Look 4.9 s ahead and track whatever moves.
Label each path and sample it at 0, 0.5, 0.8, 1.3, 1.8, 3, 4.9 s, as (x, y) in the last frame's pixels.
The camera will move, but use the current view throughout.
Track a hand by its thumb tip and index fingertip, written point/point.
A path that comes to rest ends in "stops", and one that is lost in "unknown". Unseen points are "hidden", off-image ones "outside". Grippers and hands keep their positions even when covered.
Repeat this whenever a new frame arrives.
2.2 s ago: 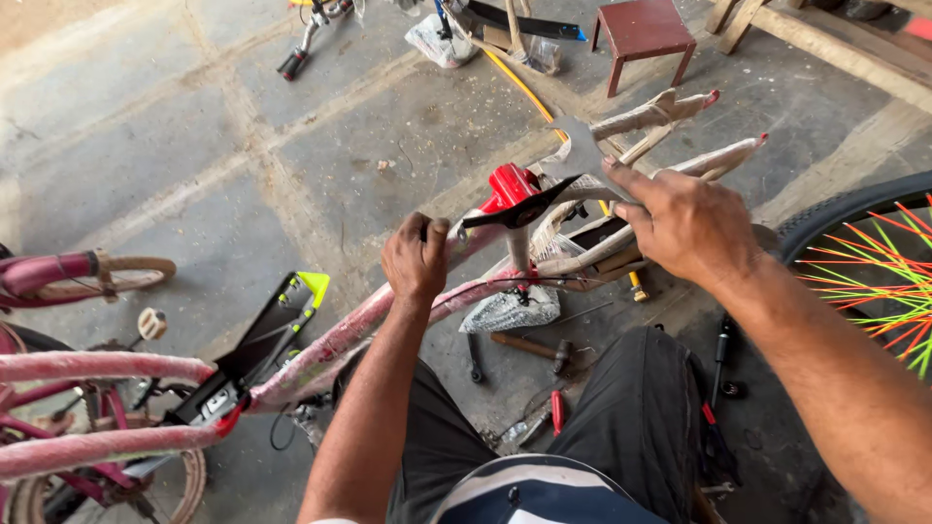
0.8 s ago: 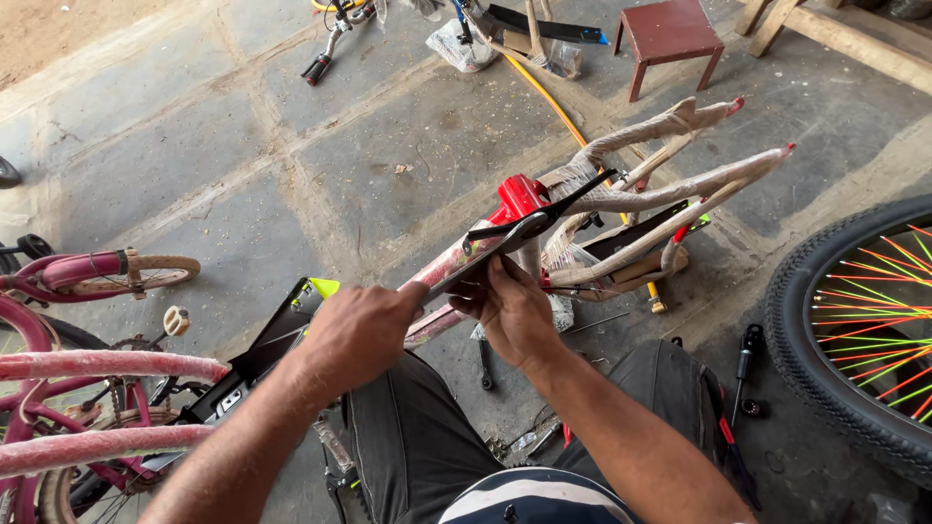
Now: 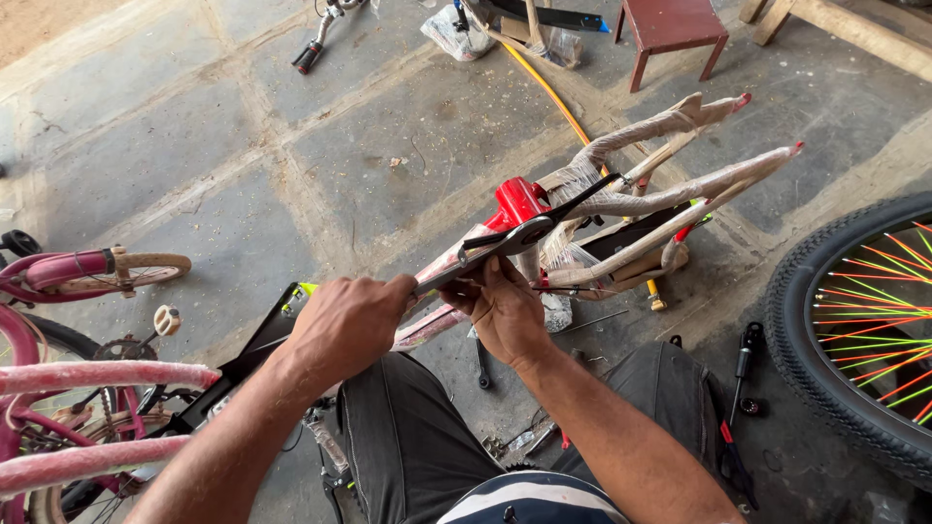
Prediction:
red plastic-wrapped bicycle frame: (484, 237) (484, 237) (484, 237) (488, 237) (505, 223) (529, 218) (509, 217)
large flat steel wrench: (466, 263) (462, 315) (505, 342) (551, 371) (533, 346) (449, 291) (560, 387)
left hand: (405, 302)/(400, 297) (453, 348)/(458, 338) (497, 367)/(489, 356) (466, 286)/(437, 248) (522, 229)/(506, 188) (585, 229)/(561, 174) (531, 259)/(496, 217)
right hand: (495, 260)/(469, 255) (494, 296)/(476, 299) (525, 326)/(514, 336) (550, 341)/(547, 334) (539, 331)/(526, 346) (501, 262)/(453, 281) (667, 191)/(642, 181)

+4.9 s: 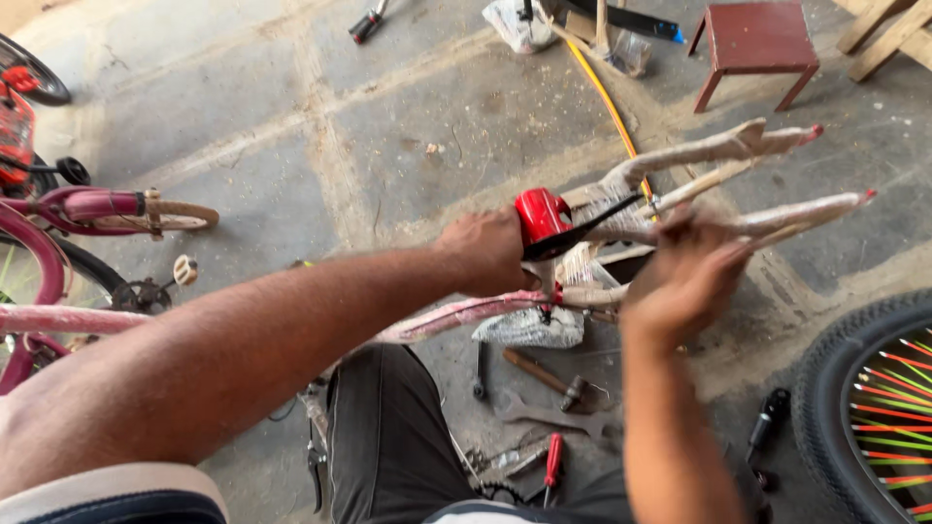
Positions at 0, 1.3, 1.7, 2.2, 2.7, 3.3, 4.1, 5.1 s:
red plastic-wrapped bicycle frame: (524, 240) (499, 251) (500, 250) (499, 252) (503, 253) (496, 257) (494, 244) (494, 244)
large flat steel wrench: (553, 418) (553, 418) (553, 418) (553, 418) (537, 417) (523, 411) (475, 289) (482, 282)
black metal lever bracket: (561, 242) (542, 252) (533, 246) (533, 260) (548, 239) stops
left hand: (537, 293)/(509, 239) (498, 295)/(509, 222) (485, 304)/(507, 233) (494, 301)/(500, 228) (504, 297)/(494, 232) (494, 273)/(495, 242) (447, 335)/(427, 329) (449, 318)/(431, 309)
right hand: (705, 248)/(679, 230) (617, 115)/(519, 172) (553, 141)/(499, 191) (529, 155)/(494, 173) (511, 386)/(521, 380) (502, 401)/(505, 397) (521, 279)/(514, 270) (532, 273)/(528, 265)

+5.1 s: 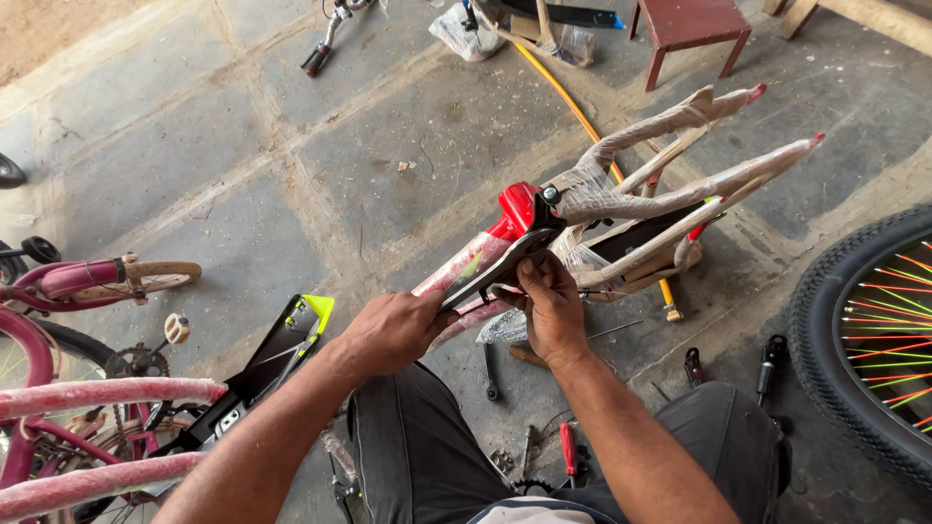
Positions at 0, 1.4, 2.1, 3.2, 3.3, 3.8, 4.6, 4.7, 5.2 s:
large flat steel wrench: (481, 279) (471, 331) (438, 278) (478, 268) (478, 268) (477, 272) (480, 272) (479, 274) (486, 270)
left hand: (455, 320)/(436, 315) (483, 348)/(471, 320) (425, 312)/(406, 324) (465, 303)/(449, 304) (464, 302)/(448, 305) (465, 301)/(447, 307) (472, 303)/(451, 303) (474, 304)/(452, 304) (479, 319)/(460, 321)
right hand: (527, 263)/(521, 257) (503, 279)/(503, 265) (542, 259)/(544, 237) (535, 235)/(529, 216) (536, 236)/(529, 214) (536, 222)/(519, 216) (542, 220)/(521, 210) (542, 223)/(521, 211) (541, 246)/(531, 248)

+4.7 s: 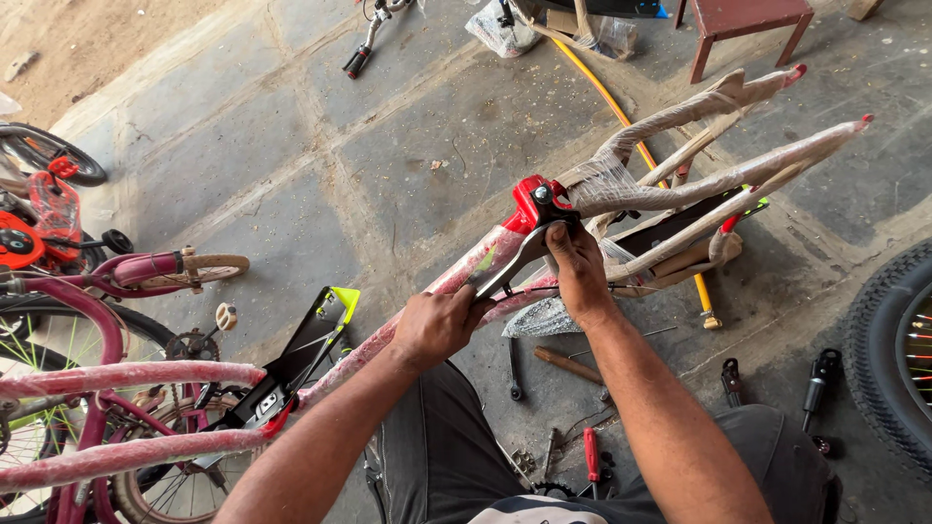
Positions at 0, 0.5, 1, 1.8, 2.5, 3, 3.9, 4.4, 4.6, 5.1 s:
red plastic-wrapped bicycle frame: (501, 245) (501, 245) (499, 251) (510, 258) (447, 350) (456, 343) stops
large flat steel wrench: (501, 275) (507, 273) (589, 404) (616, 455) stops
left hand: (489, 306)/(468, 306) (493, 321)/(476, 322) (472, 310)/(442, 290) (477, 308)/(435, 296) (419, 412)/(375, 382) (453, 458)/(421, 428) outside outside outside outside
right hand: (557, 227)/(539, 214) (553, 252)/(547, 253) (555, 398)/(580, 384) (615, 245)/(649, 219) (593, 464)/(622, 413) outside outside outside outside outside

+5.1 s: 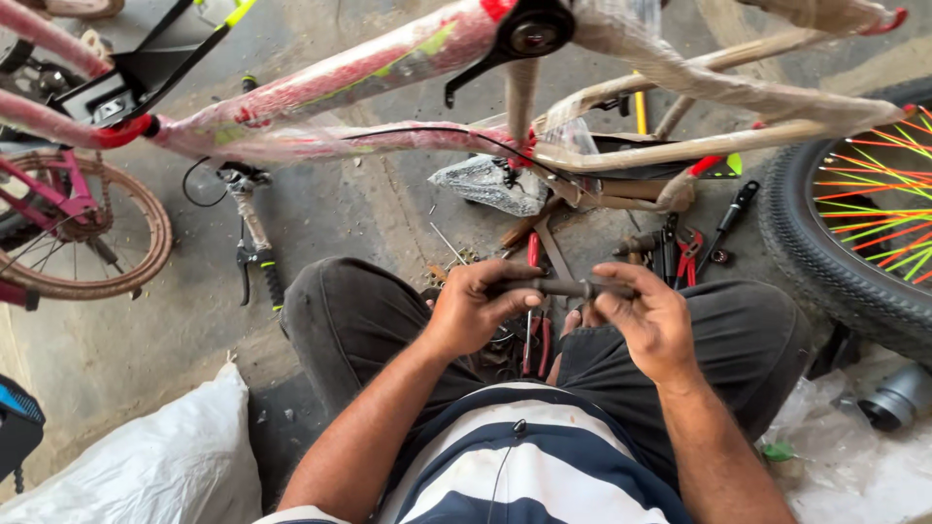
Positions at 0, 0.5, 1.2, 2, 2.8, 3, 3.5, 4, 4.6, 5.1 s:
red plastic-wrapped bicycle frame: (466, 32) (466, 32) (466, 32) (466, 32) (484, 39) (482, 41) (487, 37) (484, 37) (468, 40) (432, 45)
dark steel axle spindle: (568, 288) (571, 295) (570, 289) (545, 277) outside outside outside outside (638, 268) (638, 268)
left hand: (538, 300)/(537, 274) (516, 305)/(533, 278) (511, 304)/(532, 273) (531, 290)/(549, 263) outside/(431, 28) outside/(432, 27) outside/(433, 28) outside/(432, 29) (438, 25)/(441, 10) (364, 36)/(359, 48)
right hand: (604, 299)/(600, 281) (610, 313)/(606, 284) (611, 308)/(608, 282) (573, 295)/(571, 260) outside outside outside outside outside (803, 334)/(817, 332)

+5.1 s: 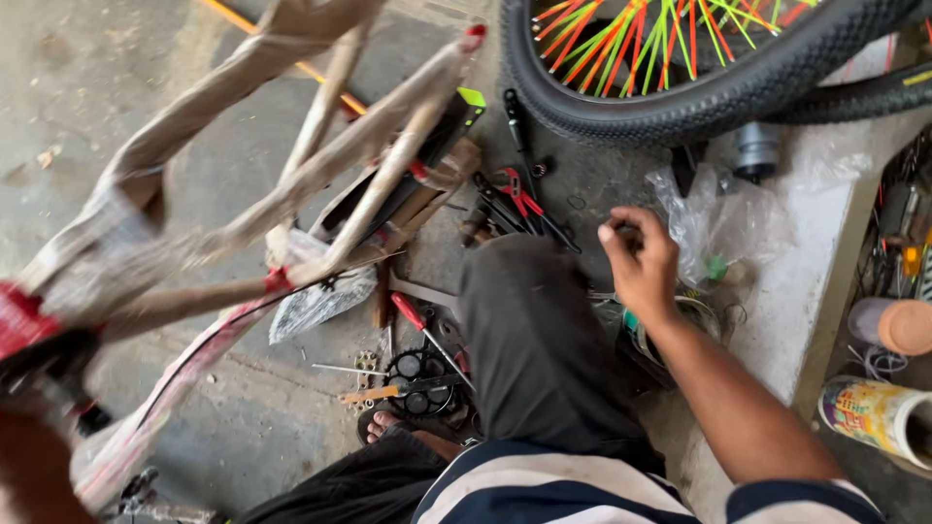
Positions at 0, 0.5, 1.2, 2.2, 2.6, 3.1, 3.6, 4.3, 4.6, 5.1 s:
red plastic-wrapped bicycle frame: (116, 298) (129, 343) (156, 434) outside outside outside outside stops
small metal bearing cup: hidden (553, 170) hidden (265, 425) (259, 458) outside (314, 508) (317, 512) (328, 495) (324, 499)
right hand: (605, 235)/(614, 221) (546, 188)/(551, 162) (576, 187)/(590, 170) (251, 425)/(217, 379) (261, 472)/(204, 416) outside/(194, 505) (322, 515)/(239, 458) (328, 521)/(245, 466) (336, 512)/(261, 449) (334, 517)/(261, 450)

